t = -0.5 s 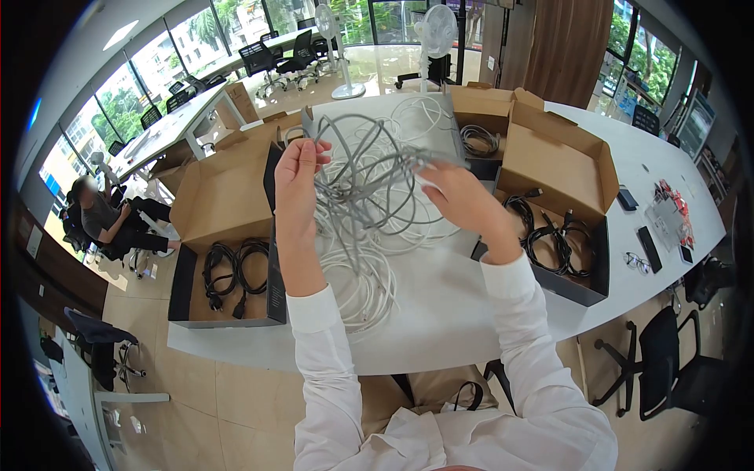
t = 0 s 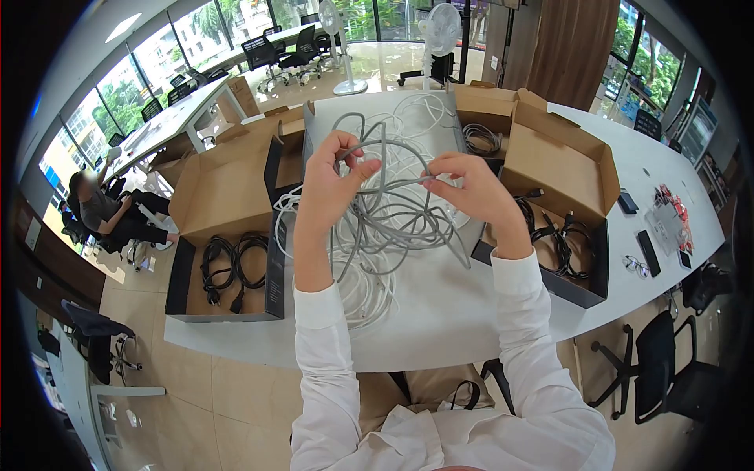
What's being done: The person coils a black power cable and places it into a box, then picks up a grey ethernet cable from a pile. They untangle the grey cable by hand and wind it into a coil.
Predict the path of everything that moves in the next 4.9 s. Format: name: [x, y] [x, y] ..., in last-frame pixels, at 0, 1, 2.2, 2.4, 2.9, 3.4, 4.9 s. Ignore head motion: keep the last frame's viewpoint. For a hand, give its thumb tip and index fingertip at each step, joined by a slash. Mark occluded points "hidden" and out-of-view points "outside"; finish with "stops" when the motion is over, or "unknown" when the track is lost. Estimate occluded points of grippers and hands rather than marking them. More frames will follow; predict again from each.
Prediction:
grey ethernet cable: [395, 203] [418, 207] [398, 206] [399, 208] [401, 207] [415, 197] [418, 233]
left hand: [379, 157]/[360, 155] [383, 160]/[384, 125] [289, 134]/[306, 121] [308, 137]/[327, 122] [329, 140]/[349, 124] [331, 143]/[349, 139] [345, 137]/[363, 142]
right hand: [426, 187]/[428, 178] [440, 155]/[440, 161] [431, 172]/[440, 144] [421, 177]/[440, 167] [422, 175]/[424, 170] [447, 142]/[448, 139] [482, 201]/[471, 198]

